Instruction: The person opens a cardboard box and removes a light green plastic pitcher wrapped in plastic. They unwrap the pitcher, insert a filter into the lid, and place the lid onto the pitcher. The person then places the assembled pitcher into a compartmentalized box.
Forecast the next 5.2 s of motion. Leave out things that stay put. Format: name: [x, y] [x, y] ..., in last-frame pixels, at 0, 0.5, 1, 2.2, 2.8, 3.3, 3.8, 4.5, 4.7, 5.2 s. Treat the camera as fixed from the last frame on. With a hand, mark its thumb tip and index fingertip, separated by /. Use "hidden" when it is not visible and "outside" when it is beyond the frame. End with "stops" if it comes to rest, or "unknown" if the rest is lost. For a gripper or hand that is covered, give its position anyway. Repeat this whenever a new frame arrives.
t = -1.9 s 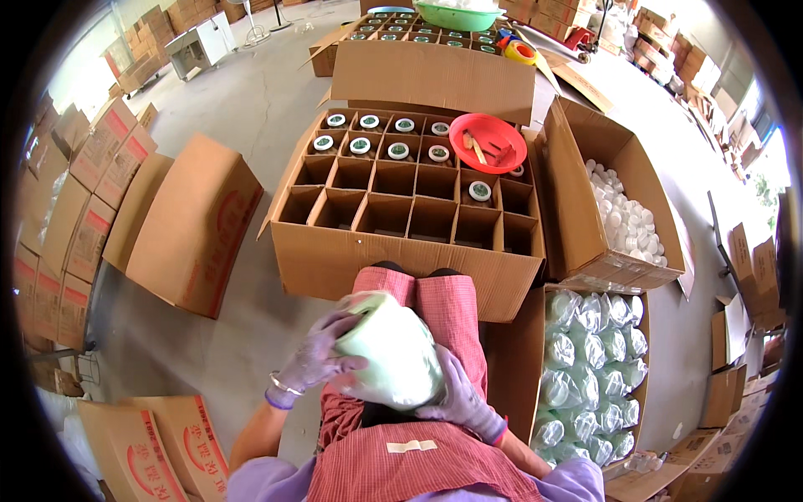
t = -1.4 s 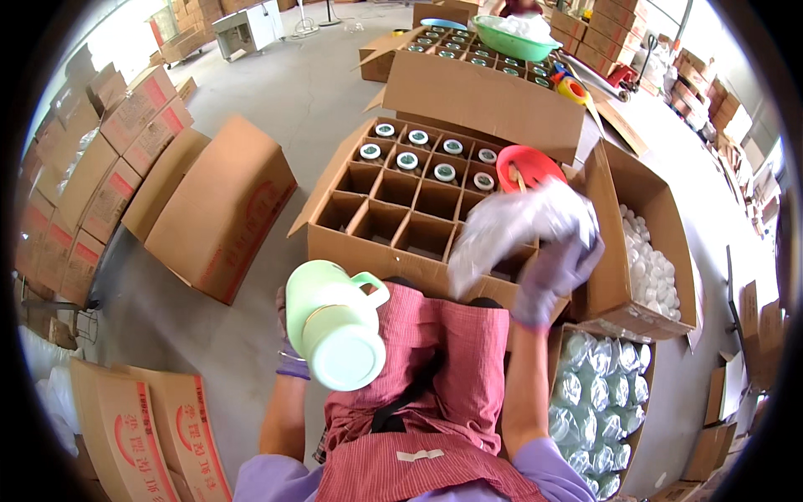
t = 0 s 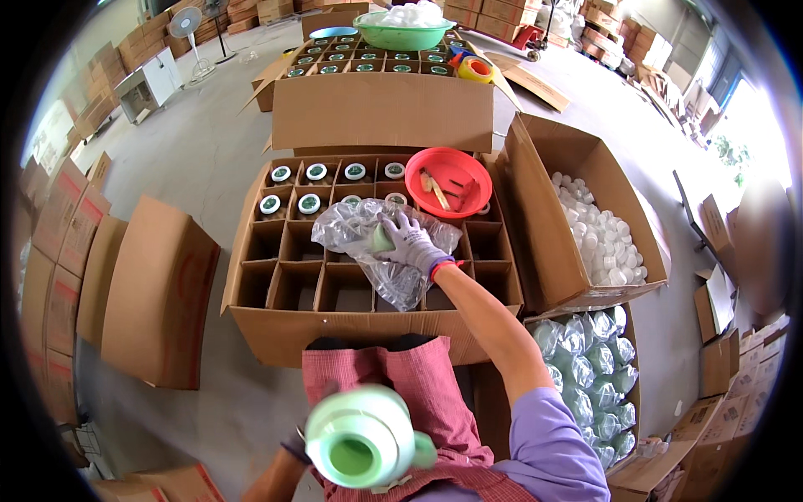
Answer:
light green pitcher body: [361, 435] [414, 427] [392, 451] [309, 332] [285, 300] [310, 291] [327, 292] [319, 280] [334, 298] [396, 424]
knife with pale yellow handle: [438, 192] [433, 185] [477, 283] hidden [428, 410] [407, 478] [355, 453] [466, 196] [434, 183] [434, 183]
round green base with black plug: hidden hidden hidden hidden hidden hidden hidden hidden [362, 245] [393, 387]
left hand: [328, 384]/[346, 400] [426, 395]/[430, 360] [432, 460]/[466, 425] [371, 389]/[375, 338] [354, 359]/[342, 337] [360, 347]/[308, 330] [372, 335]/[309, 316] [241, 322]/[253, 291] [279, 369]/[294, 340] [359, 386]/[372, 377]
right hand: [382, 252]/[382, 216] [440, 195]/[441, 190] [467, 304]/[462, 293] [425, 378]/[432, 371] [382, 379]/[394, 397] [348, 405]/[344, 414] [334, 375]/[314, 386] [452, 179]/[453, 183] [392, 237]/[389, 220] [418, 403]/[408, 392]

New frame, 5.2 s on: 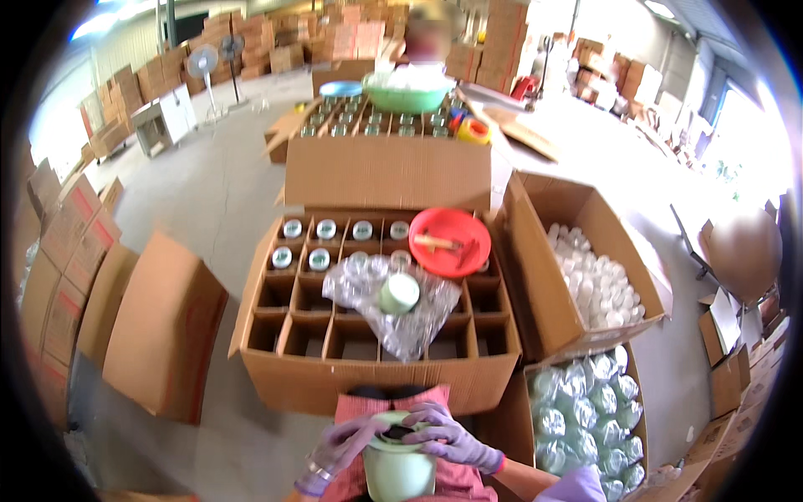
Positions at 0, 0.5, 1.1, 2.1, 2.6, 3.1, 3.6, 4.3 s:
clear plastic bag: [391, 307] [391, 307] [391, 307] [391, 307] [391, 307] [422, 289] [463, 299] [449, 317]
round green base with black plug: [397, 429] [394, 433] [379, 409] [388, 349] stops
silver glass liner: hidden hidden hidden hidden [462, 292] [476, 324] [465, 343] [356, 403]
white cap with green label: hidden hidden hidden hidden [461, 280] [491, 287] [515, 296] hidden
left hand: [365, 428]/[377, 420] [351, 420]/[365, 413] [376, 430]/[376, 390] [393, 379]/[394, 350] [389, 351]/[384, 328] [398, 332]/[407, 326] [413, 340]/[452, 344] [341, 391]/[340, 359]
right hand: [420, 444]/[411, 434] [423, 441]/[414, 423] [400, 406]/[397, 378] [442, 298]/[445, 292] [457, 299]/[460, 264] [479, 304]/[486, 269] [487, 304]/[511, 290] [487, 378]/[493, 360]

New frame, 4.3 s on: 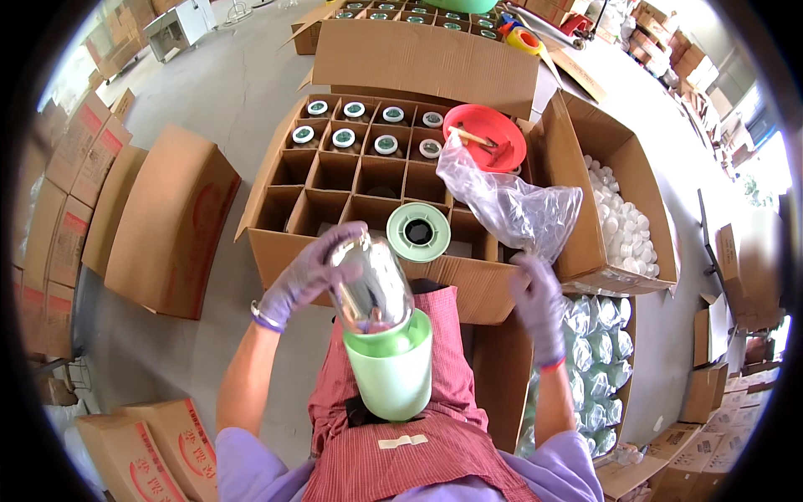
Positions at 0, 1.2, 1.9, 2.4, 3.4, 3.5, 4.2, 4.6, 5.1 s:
light green pitcher body: [390, 366] [339, 346] [381, 337] [396, 360] [396, 360] [396, 360] [396, 360] [398, 363] [413, 369]
round green base with black plug: [418, 232] [418, 232] [418, 232] [426, 217] [396, 240] [393, 241] [405, 232] [400, 320] [431, 335]
silver glass liner: [370, 284] [367, 333] [369, 319] [395, 339] [395, 339] [395, 339] [395, 339] hidden hidden
left hand: [353, 271]/[356, 236] [356, 358]/[345, 322] [365, 331]/[364, 309] [378, 244]/[383, 230] [347, 220]/[399, 220] [347, 220]/[399, 219] [414, 275]/[413, 219] [390, 356]/[403, 320] [354, 324]/[371, 312]
right hand: [507, 284]/[515, 265] [365, 379]/[364, 282] [424, 324]/[425, 308] [458, 219]/[462, 192] [422, 251]/[400, 223] [421, 251]/[403, 218] [424, 230]/[393, 239] [432, 280]/[426, 271] [427, 344]/[423, 307]

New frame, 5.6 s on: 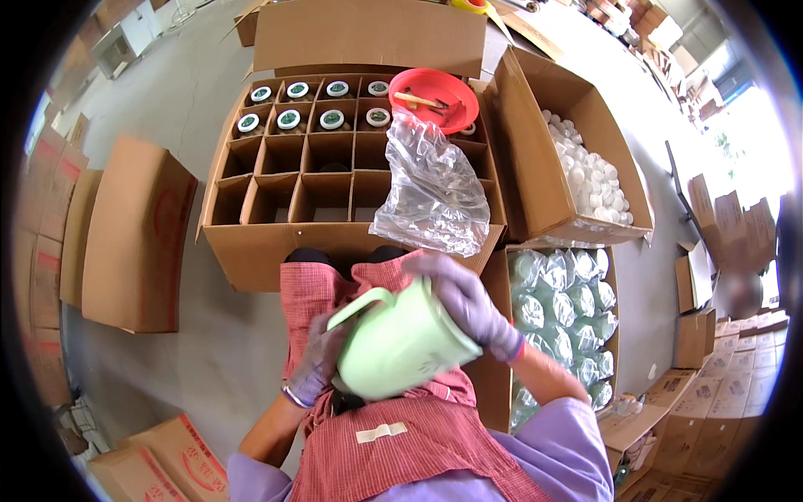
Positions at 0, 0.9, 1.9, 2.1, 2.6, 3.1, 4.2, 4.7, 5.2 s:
light green pitcher body: [399, 341] [376, 298] [295, 283] [307, 295] [299, 298] [301, 295] [308, 312] [360, 356] [305, 340]
round green base with black plug: [452, 314] [429, 274] [309, 255] [328, 269] [316, 271] [332, 278] [342, 301] [395, 326] [291, 286]
red handled wrench tool: [447, 113] [447, 113] [447, 113] [449, 112] [468, 92] [350, 208] [350, 236] [400, 326] [447, 112]
left hand: [356, 320]/[371, 309] [326, 276]/[342, 256] [243, 258]/[256, 273] [255, 267]/[269, 281] [252, 271]/[259, 290] [265, 257]/[276, 270] [293, 265]/[307, 271] [327, 327]/[321, 309] [258, 334]/[268, 319]
right hand: [434, 283]/[414, 273] [431, 257]/[413, 217] [438, 143]/[439, 139] [447, 108]/[451, 110] [458, 91]/[458, 98] [372, 252]/[356, 254] [368, 294]/[361, 291] [405, 335]/[390, 320] [450, 120]/[453, 109]

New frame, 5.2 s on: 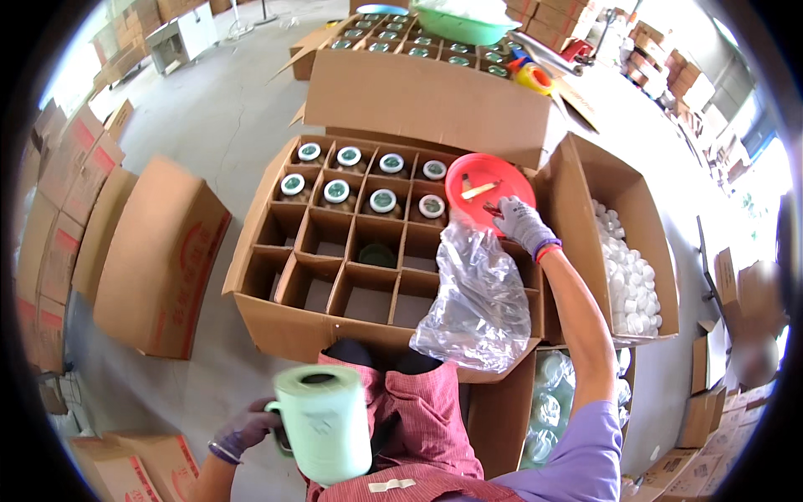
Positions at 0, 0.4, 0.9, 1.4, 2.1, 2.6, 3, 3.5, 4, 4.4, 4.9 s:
light green pitcher body: [324, 424] [283, 354] [269, 344] [321, 339] [360, 354] [343, 331] [329, 343] [328, 343] [299, 376] [334, 409] [335, 419]
light green cup lid: [375, 256] [374, 283] [372, 321] [388, 442] [388, 442] [388, 442] [388, 442] [388, 442] [382, 444] [410, 466] [409, 462]
white plastic stopper: hidden hidden hidden hidden hidden [517, 324] [448, 383] [426, 380] [367, 390] [396, 462] hidden
left hand: [280, 418]/[290, 403] [278, 394]/[286, 384] [275, 390]/[285, 375] [360, 376]/[377, 367] [362, 425]/[375, 407] [340, 390]/[347, 378] [309, 410]/[325, 397] [320, 401]/[327, 408] [284, 419]/[287, 421] [300, 412]/[309, 408] [309, 416]/[323, 407]
right hand: [496, 219]/[500, 206] [363, 260]/[361, 254] [396, 308]/[403, 304] [602, 275]/[612, 257] [601, 280]/[605, 275] [519, 336]/[525, 303] [442, 380]/[463, 346] [384, 399]/[433, 336] [389, 470]/[383, 460] [425, 477]/[413, 466] [407, 489]/[423, 451]

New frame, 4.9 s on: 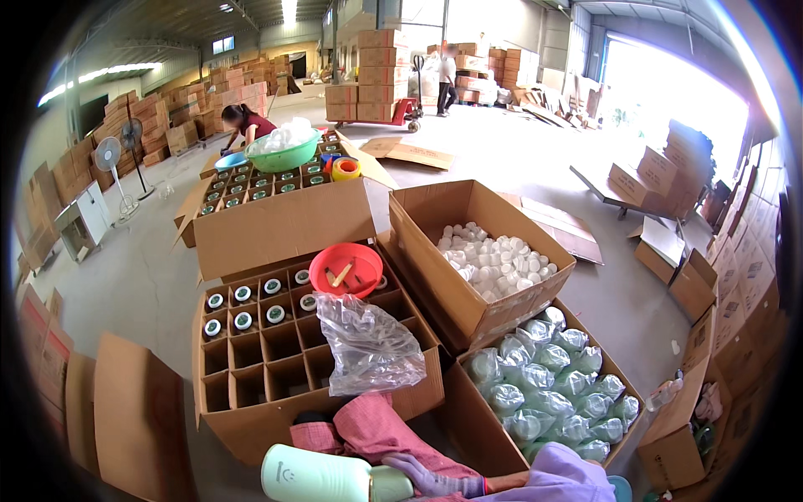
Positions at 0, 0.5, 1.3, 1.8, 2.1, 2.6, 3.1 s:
light green pitcher body: [319, 478] [261, 429] [361, 451] [373, 478] stops
clear plastic bag: [368, 348] [368, 348] [368, 348] [368, 348] [361, 342] [351, 351] [309, 430]
light green cup lid: [390, 483] [369, 457] [337, 408] [352, 439] [339, 438] stops
left hand: [289, 473]/[297, 464] [292, 467]/[300, 454] [328, 476]/[313, 447] [335, 474]/[341, 465] [299, 469]/[306, 465] [321, 384]/[307, 363] [323, 479]/[305, 462]
right hand: [397, 501]/[386, 463] [327, 458]/[304, 437] [326, 409]/[306, 394] [326, 433]/[326, 418] [351, 361]/[354, 346] [333, 377]/[331, 365] [384, 437]/[380, 418]

